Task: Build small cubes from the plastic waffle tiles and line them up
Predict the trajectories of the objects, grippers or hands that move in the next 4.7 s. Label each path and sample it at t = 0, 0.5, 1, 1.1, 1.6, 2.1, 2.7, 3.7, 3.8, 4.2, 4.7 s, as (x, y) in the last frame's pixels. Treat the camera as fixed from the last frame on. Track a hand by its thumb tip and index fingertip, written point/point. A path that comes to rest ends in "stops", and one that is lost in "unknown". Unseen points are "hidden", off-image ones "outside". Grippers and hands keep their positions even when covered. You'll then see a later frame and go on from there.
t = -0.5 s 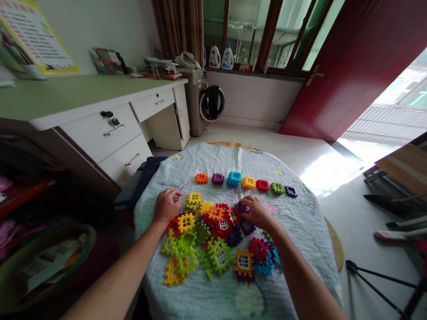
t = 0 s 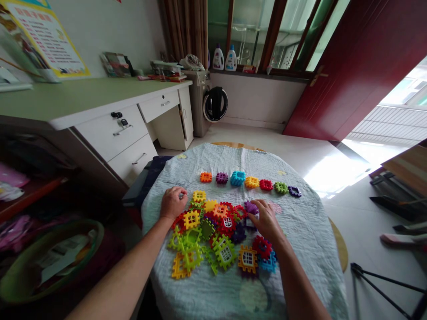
red tile with white window: (239, 214) (241, 214) (242, 214) (242, 214) (244, 213) (244, 213) (247, 213) (247, 210) (257, 200) (269, 181) (267, 183)
right hand: (251, 214)/(249, 202) (243, 221)/(238, 207) (220, 216)/(217, 206) (217, 213)/(216, 207) (227, 233)/(224, 219) (251, 218)/(251, 213) (245, 219)/(242, 205) (247, 217)/(244, 206) (256, 206)/(253, 195) (269, 187)/(267, 179) (271, 188)/(271, 174)

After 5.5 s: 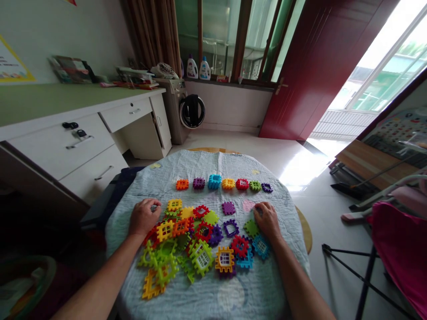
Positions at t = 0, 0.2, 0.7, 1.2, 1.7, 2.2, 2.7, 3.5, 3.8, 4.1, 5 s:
solid green waffle tile: (252, 228) (252, 228) (249, 226) (249, 217) (256, 183) stops
green grid waffle tile: hidden hidden hidden hidden hidden hidden hidden (165, 205) (155, 213) (158, 212) (216, 219)
left hand: (158, 207)/(159, 207) (158, 207)/(159, 207) (158, 208)/(159, 207) (158, 207)/(159, 207) (157, 207)/(159, 207) (157, 207)/(160, 207) (168, 208)/(171, 202) (154, 211)/(165, 207) (142, 221)/(156, 202) (154, 220)/(164, 206) (203, 220)/(209, 208)
right hand: (256, 210)/(254, 208) (256, 210)/(254, 209) (248, 230)/(249, 220) (252, 226)/(247, 214) (258, 188)/(256, 180) (250, 200)/(249, 190) (244, 211)/(244, 205) stops

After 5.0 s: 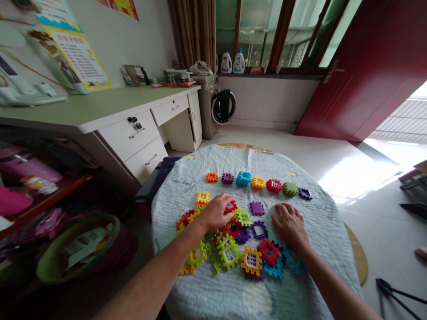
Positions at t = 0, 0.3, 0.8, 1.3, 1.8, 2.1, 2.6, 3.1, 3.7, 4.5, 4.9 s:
green grid waffle tile: (242, 216) (242, 216) (246, 217) (267, 219) stops
solid green waffle tile: hidden hidden hidden (211, 225) (217, 217) (243, 218) stops
green frame waffle tile: hidden hidden (197, 258) (197, 258) (197, 258) (197, 258) (197, 258) (197, 258) (198, 259) (204, 245) (207, 239)
left hand: (232, 214)/(238, 204) (203, 224)/(203, 206) (200, 214)/(202, 204) (195, 219)/(196, 209) (189, 217)/(193, 209) (191, 218)/(196, 208) (187, 213)/(193, 207) (183, 219)/(190, 213) (206, 289)/(211, 239) (221, 249)/(222, 228) (206, 222)/(214, 206)
right hand: (274, 214)/(275, 208) (274, 215)/(274, 208) (248, 225)/(243, 211) (237, 229)/(229, 217) (224, 217)/(222, 220) (241, 211)/(241, 208) (296, 216)/(296, 214) stops

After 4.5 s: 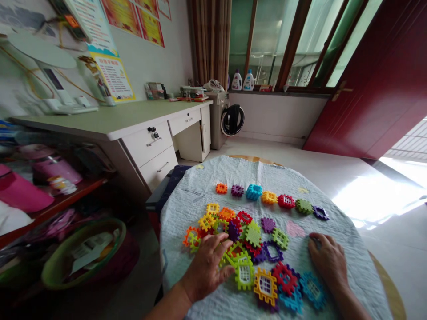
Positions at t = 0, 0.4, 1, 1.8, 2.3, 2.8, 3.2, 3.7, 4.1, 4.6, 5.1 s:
green frame waffle tile: (214, 262) (216, 255) (216, 252) (217, 251) (215, 247) (216, 253) (206, 223) (211, 187) stops
left hand: (231, 269)/(233, 244) (215, 236)/(225, 219) (207, 248)/(219, 240) (211, 258)/(223, 240) (212, 255)/(221, 236) (212, 269)/(220, 245) (202, 233)/(212, 212) (208, 191)/(214, 181) (206, 193)/(211, 187) (203, 190)/(212, 185) (204, 191)/(212, 177)

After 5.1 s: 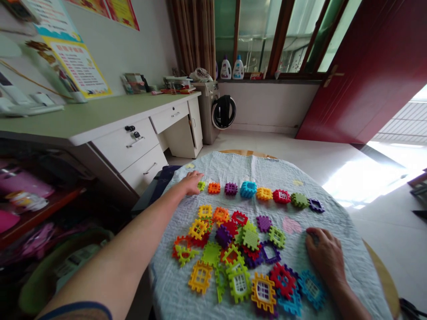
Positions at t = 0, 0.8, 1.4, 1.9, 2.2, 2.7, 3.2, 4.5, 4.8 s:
yellow grid waffle tile: (205, 212) (205, 212) (205, 212) (206, 210) (201, 206) hidden hidden (269, 189) (269, 191)
yellow grid waffle tile: (198, 229) (201, 242) (205, 255) (205, 255) (205, 255) (205, 253) (207, 254) (268, 193) (269, 194)
left hand: (196, 192)/(204, 176) (201, 258)/(207, 232) (196, 220)/(202, 216) (204, 219)/(210, 206) (201, 216)/(206, 200) (203, 267)/(213, 248) (205, 270)/(212, 250) (270, 199)/(268, 189) (269, 203)/(267, 191)

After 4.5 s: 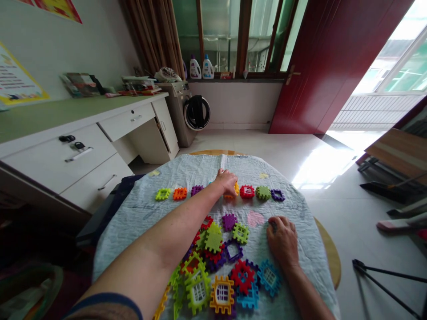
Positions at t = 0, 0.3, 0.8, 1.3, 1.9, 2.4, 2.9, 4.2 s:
green frame waffle tile: (161, 247) (161, 247) (161, 247) (161, 247) (161, 247) (161, 247) (161, 247) (166, 231)
left hand: (235, 197)/(234, 187) (235, 200)/(234, 188) (232, 198)/(230, 188) (234, 202)/(235, 187) (234, 199)/(238, 189) (205, 205)/(211, 185) (156, 255)/(164, 237) (159, 237)/(162, 227)

